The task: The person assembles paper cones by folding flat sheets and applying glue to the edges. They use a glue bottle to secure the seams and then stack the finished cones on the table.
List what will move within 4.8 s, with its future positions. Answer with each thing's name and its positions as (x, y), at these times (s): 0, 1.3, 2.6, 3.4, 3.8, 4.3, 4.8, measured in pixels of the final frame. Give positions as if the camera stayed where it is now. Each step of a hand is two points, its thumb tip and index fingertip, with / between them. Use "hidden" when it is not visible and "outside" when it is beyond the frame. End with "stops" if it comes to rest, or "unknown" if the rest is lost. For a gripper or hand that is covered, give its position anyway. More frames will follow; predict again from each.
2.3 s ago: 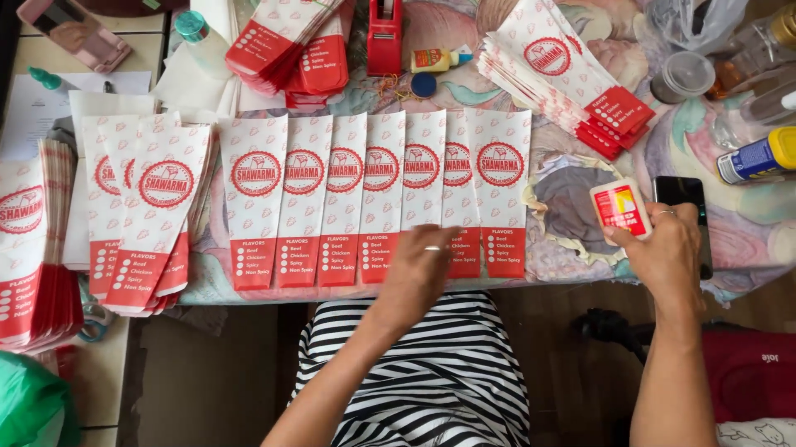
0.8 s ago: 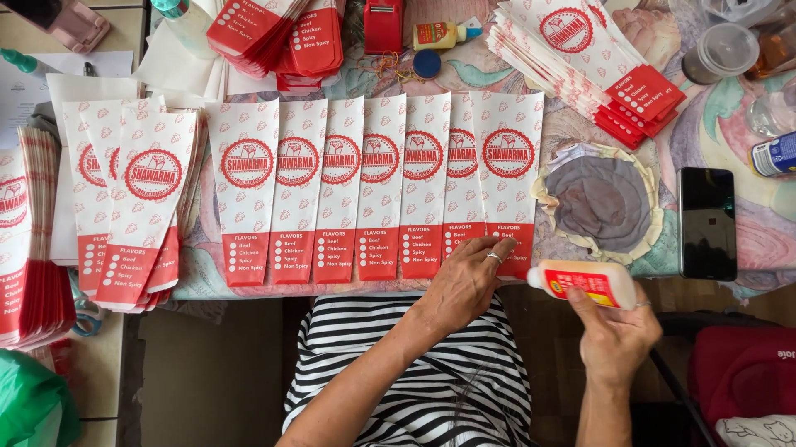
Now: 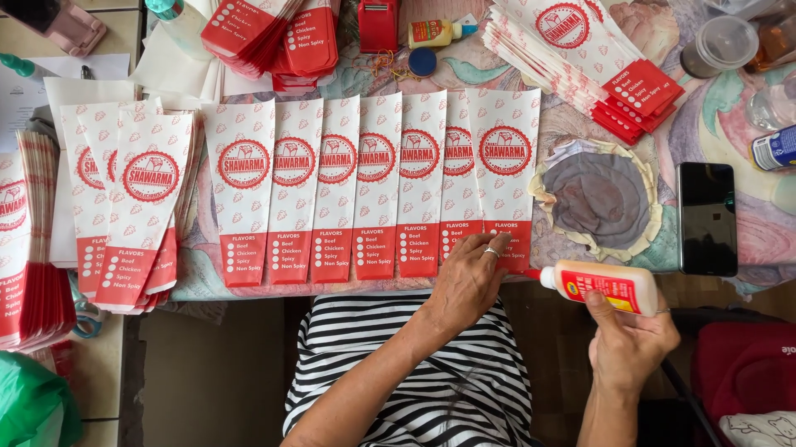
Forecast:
white glue bottle with red nozzle: (602, 287) (608, 285) (520, 274) (547, 275) (516, 273) (521, 277) (567, 282)
left hand: (502, 265)/(506, 234) (480, 259)/(505, 239) (448, 281)/(461, 240) (454, 272)/(456, 239) (440, 259)/(454, 232) (436, 268)/(460, 236) (440, 262)/(465, 246)
right hand: (592, 293)/(622, 279) (606, 290)/(626, 278) (509, 283)/(531, 266) (538, 281)/(564, 266) (507, 282)/(530, 264) (512, 284)/(535, 265) (560, 287)/(584, 276)

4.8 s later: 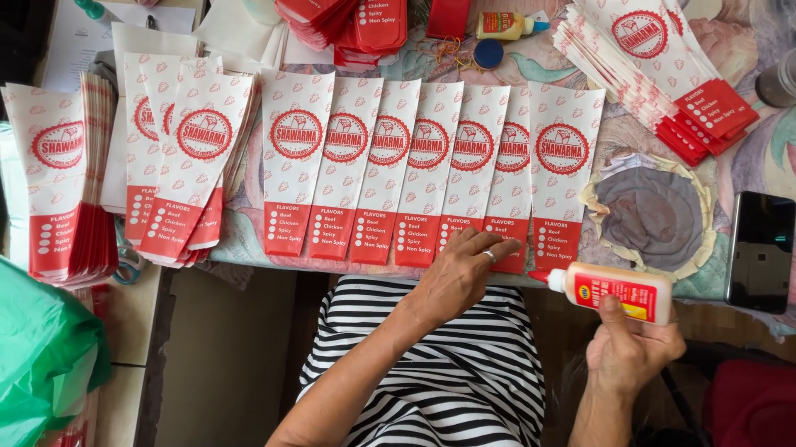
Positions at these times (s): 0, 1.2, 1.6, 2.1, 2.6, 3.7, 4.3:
white glue bottle with red nozzle: (613, 293) (539, 275) (526, 273) (508, 271) (507, 270) (478, 263) (496, 263)
left hand: (486, 255)/(517, 242) (454, 272)/(458, 227) (459, 273)/(457, 226) (444, 251)/(455, 227) (441, 263)/(460, 228) (392, 265)/(407, 223) (399, 263)/(405, 220)
right hand: (606, 297)/(632, 290) (531, 282)/(555, 263) (517, 280)/(537, 262) (499, 279)/(520, 262) (497, 278)/(518, 262) (471, 272)/(489, 250) (488, 271)/(507, 253)

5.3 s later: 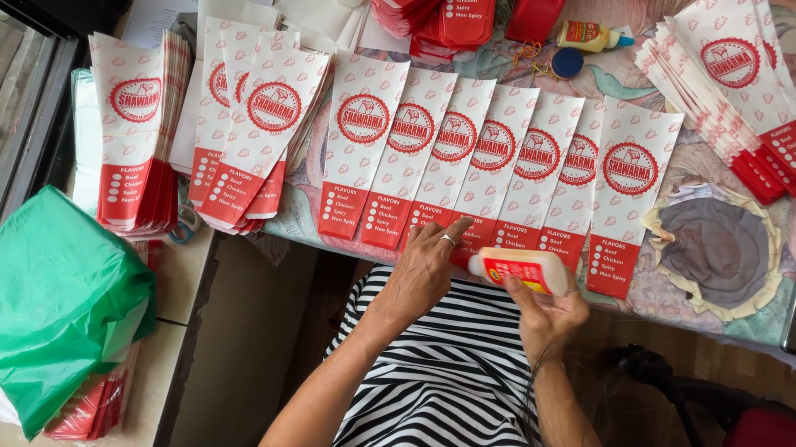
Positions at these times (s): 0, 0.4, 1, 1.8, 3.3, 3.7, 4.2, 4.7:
white glue bottle with red nozzle: (520, 269) (563, 278) (475, 254) (479, 255) (406, 228) (455, 238) (411, 232) (454, 234)
left hand: (435, 260)/(465, 219) (448, 254)/(475, 226) (404, 259)/(419, 215) (411, 252)/(415, 204) (365, 256)/(369, 198) (369, 246)/(365, 193) (357, 237)/(369, 196) (340, 227)/(341, 198)
right hand: (510, 277)/(528, 265) (554, 286)/(593, 264) (464, 267)/(481, 245) (471, 267)/(490, 243) (397, 243)/(414, 221) (449, 250)/(468, 225) (403, 245)/(419, 221) (451, 244)/(473, 219)

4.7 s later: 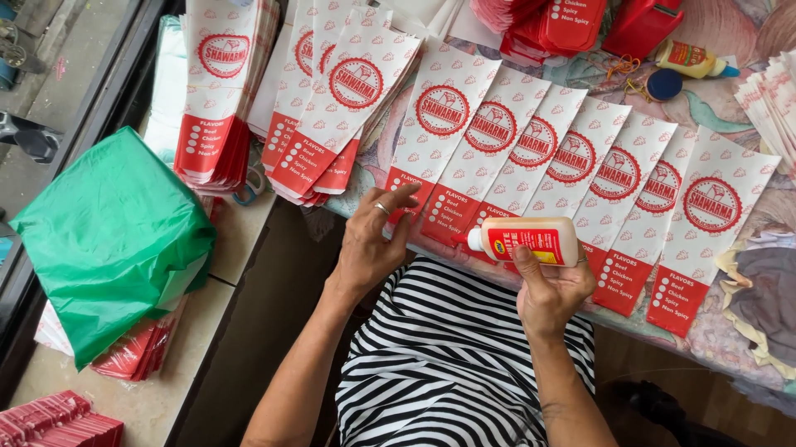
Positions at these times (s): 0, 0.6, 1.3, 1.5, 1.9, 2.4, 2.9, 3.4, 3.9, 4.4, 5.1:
white glue bottle with red nozzle: (525, 241) (442, 216) (460, 217) (447, 217) (434, 214) (659, 295) outside outside stops
red and white shawarma paper cone: (430, 135) (430, 135) (430, 135) (430, 135) (430, 135) (427, 147) (459, 141) stops
red and white shawarma paper cone: (701, 232) (701, 232) (701, 232) (701, 232) (701, 232) (701, 232) (701, 232) (720, 234) (712, 244) stops
left hand: (411, 214)/(422, 186) (383, 232)/(389, 171) (389, 229)/(387, 172) (382, 222)/(384, 168) (368, 215)/(382, 170) (381, 209)/(396, 178) (436, 187)/(434, 164) (687, 335)/(726, 323) (669, 335)/(674, 326) (676, 330)/(665, 329) (666, 324)/(674, 320)
right hand: (519, 250)/(545, 228) (427, 231)/(446, 211) (445, 234)/(466, 214) (434, 231)/(452, 213) (420, 226)/(438, 206) (667, 300)/(691, 279) outside (693, 337)/(716, 319) (703, 344)/(709, 336) (712, 341)/(712, 339) (721, 332)/(732, 341)

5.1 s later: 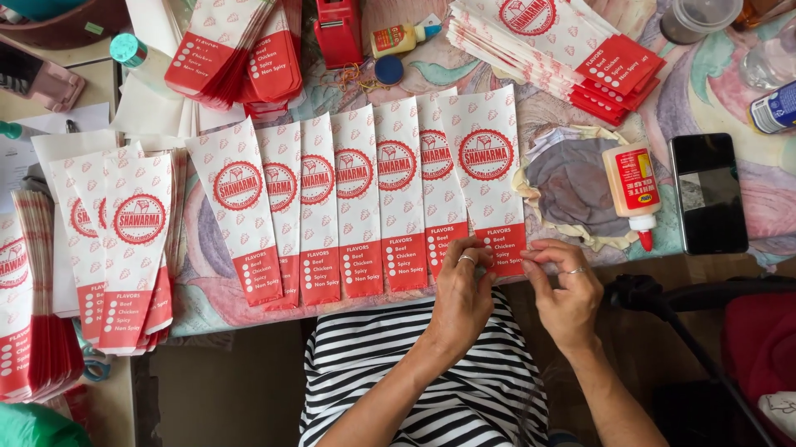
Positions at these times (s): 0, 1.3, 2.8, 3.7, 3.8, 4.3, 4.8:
left hand: (490, 271)/(492, 265) (501, 271)/(488, 260) (443, 290)/(439, 288) (435, 279)/(440, 272) (431, 278)/(441, 271) (443, 275)/(440, 266) (458, 270)/(442, 263)
right hand: (525, 255)/(536, 259) (520, 256)/(529, 258) (468, 287)/(465, 284) (467, 267)/(467, 264) (467, 268)/(467, 263) (459, 267)/(464, 260) (460, 269)/(462, 262)

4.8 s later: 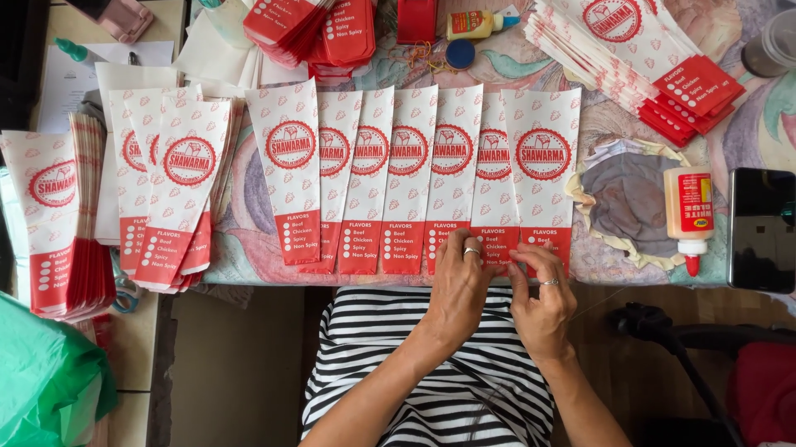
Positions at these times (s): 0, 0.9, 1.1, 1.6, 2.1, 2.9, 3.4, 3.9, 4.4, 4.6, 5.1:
left hand: (500, 264)/(484, 255) (473, 267)/(480, 259) (462, 276)/(482, 257) (431, 281)/(431, 265) (432, 286)/(432, 277) (432, 272)/(429, 265) (446, 268)/(431, 260) (432, 272)/(431, 263) (431, 271)/(428, 260) (429, 276)/(427, 264) (384, 282)/(379, 267)
right hand: (509, 262)/(513, 256) (509, 267)/(510, 262) (521, 264)/(509, 259) (458, 282)/(454, 263) (459, 284)/(459, 276) (444, 269)/(459, 261) (459, 269)/(459, 261) (446, 270)/(457, 260) (460, 269)/(461, 263) (456, 273)/(456, 263) (409, 283)/(406, 263)

